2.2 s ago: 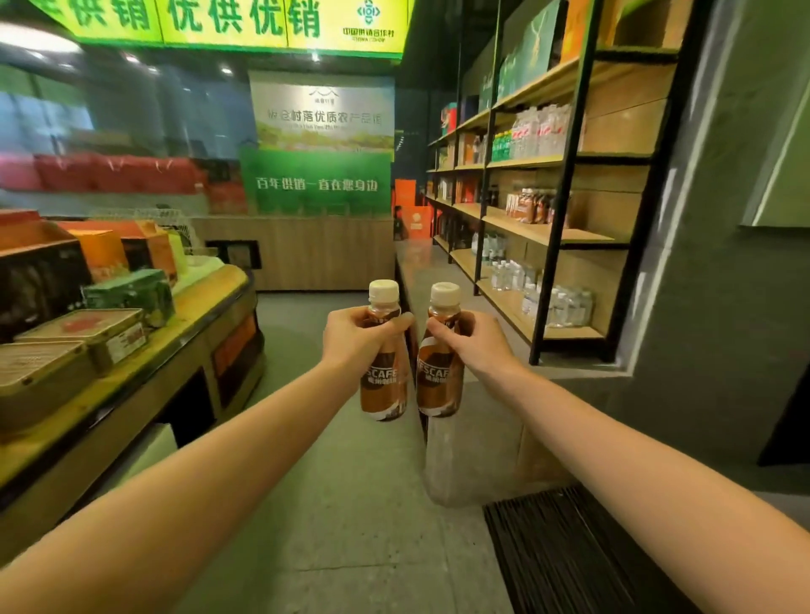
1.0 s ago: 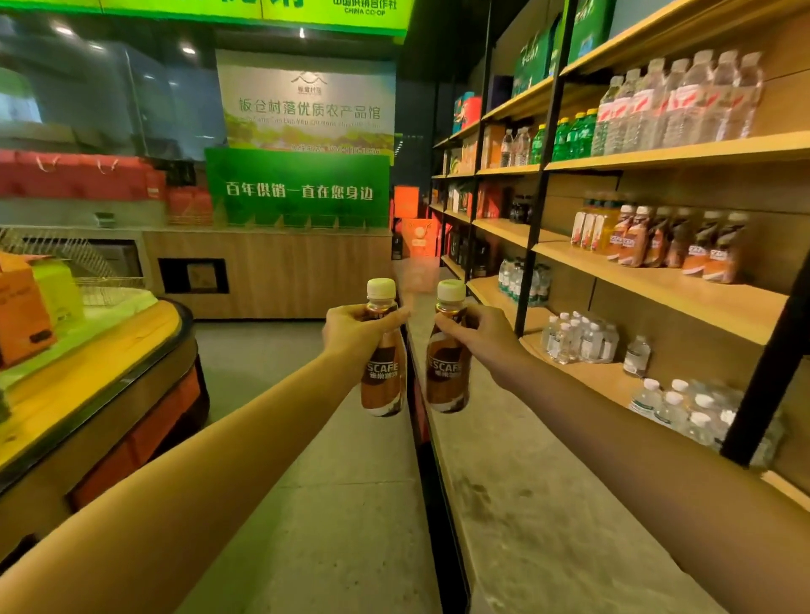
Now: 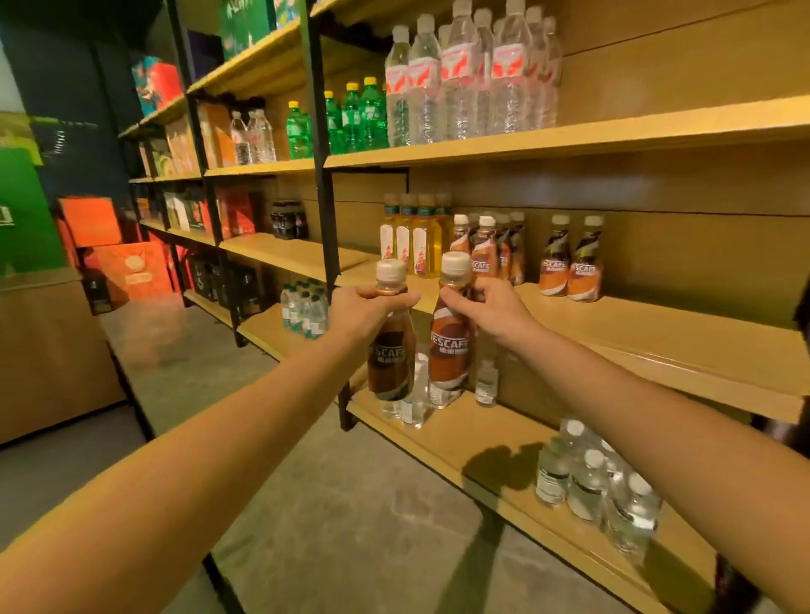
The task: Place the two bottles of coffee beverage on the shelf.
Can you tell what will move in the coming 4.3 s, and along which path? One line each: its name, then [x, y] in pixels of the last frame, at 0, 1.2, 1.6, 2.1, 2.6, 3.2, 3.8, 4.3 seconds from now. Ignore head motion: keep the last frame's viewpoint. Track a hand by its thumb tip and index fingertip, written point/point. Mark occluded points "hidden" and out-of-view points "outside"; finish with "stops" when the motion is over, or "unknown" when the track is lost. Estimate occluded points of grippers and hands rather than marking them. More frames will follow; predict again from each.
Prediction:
Nescafe coffee bottle: [390, 339] [519, 261] [525, 262] [524, 261] [538, 263] [545, 262] [539, 260] [512, 256]
Nescafe coffee bottle: [451, 332] [541, 260] [545, 260] [547, 262] [564, 264] [569, 262] [560, 258] [535, 260]
left hand: [424, 289]/[408, 290] [550, 237]/[543, 240] [553, 239]/[547, 241] [533, 296]/[532, 279] [547, 294]/[544, 289] [552, 296]/[546, 292] [544, 299]/[532, 277] [556, 332]/[566, 300]
right hand: [444, 286]/[449, 288] [557, 245]/[563, 245] [559, 245]/[566, 244] [537, 299]/[564, 298] [557, 300]/[580, 305] [564, 298]/[585, 302] [556, 296]/[583, 302] [580, 338]/[630, 325]

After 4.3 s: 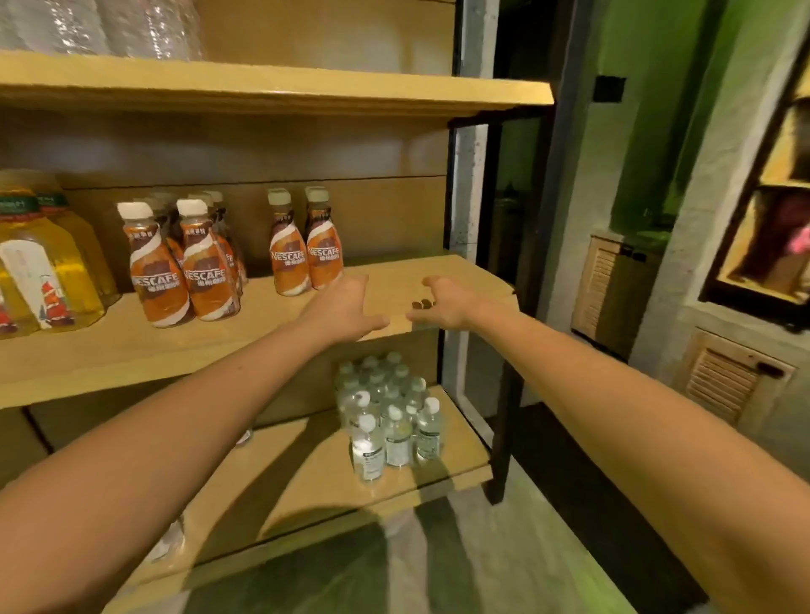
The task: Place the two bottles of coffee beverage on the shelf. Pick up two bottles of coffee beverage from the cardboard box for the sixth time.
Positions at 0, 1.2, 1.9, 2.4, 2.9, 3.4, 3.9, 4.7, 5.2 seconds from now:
left hand: [391, 316]/[370, 280] outside outside outside outside outside outside outside outside
right hand: [405, 311]/[424, 283] outside outside outside outside outside outside outside outside

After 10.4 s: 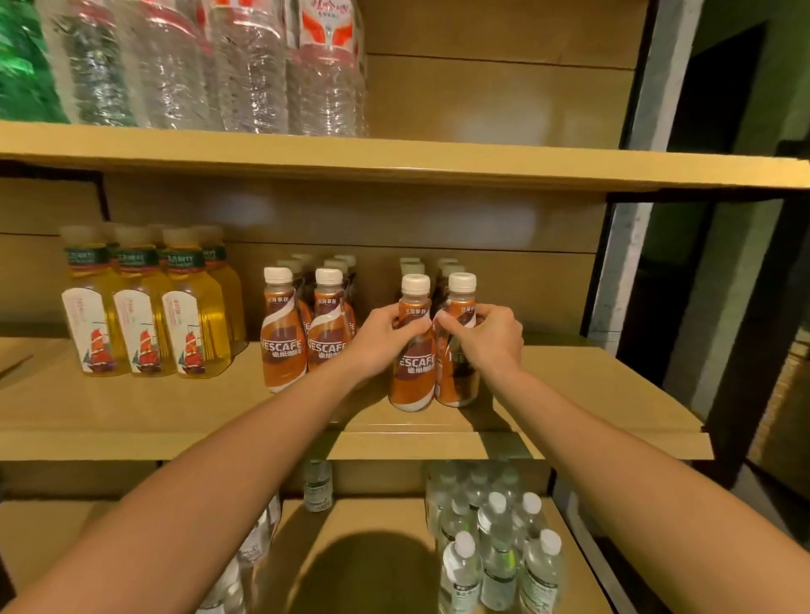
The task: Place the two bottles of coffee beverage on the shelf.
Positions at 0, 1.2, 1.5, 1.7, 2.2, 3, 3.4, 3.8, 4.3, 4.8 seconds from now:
Nescafe coffee bottle: [413, 346] [407, 333] stops
left hand: [428, 317]/[431, 308] [424, 379]/[394, 360] [423, 378]/[393, 360] [423, 379]/[392, 360] [424, 381]/[387, 358] [411, 392]/[379, 370] [410, 393]/[382, 375] [414, 394]/[385, 377] [441, 408]/[409, 350] [740, 483]/[670, 378]
right hand: [442, 309]/[455, 312] [435, 379]/[463, 362] [434, 378]/[458, 376] [434, 378]/[458, 377] [435, 381]/[459, 374] [439, 387]/[470, 371] [440, 388]/[467, 369] [443, 389]/[468, 370] [483, 397]/[511, 351] [752, 485]/[773, 394]

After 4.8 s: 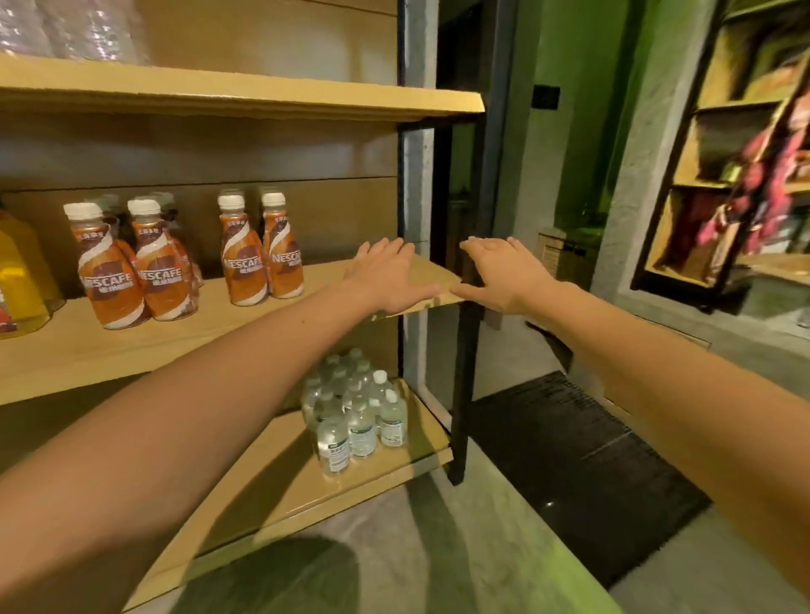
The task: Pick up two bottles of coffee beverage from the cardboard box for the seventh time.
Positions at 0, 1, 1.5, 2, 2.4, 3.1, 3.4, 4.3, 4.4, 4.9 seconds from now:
Nescafe coffee bottle: hidden hidden [794, 278] [794, 278] [794, 278] [794, 278] [794, 278] [791, 286] [792, 286] [809, 259]
left hand: [440, 284]/[411, 240] outside outside outside outside outside/[809, 247] [808, 271]/[806, 264] [799, 283]/[790, 278] [799, 283]/[792, 280] outside
right hand: [446, 284]/[458, 236] outside outside outside outside outside outside [805, 283]/outside [805, 283]/outside outside

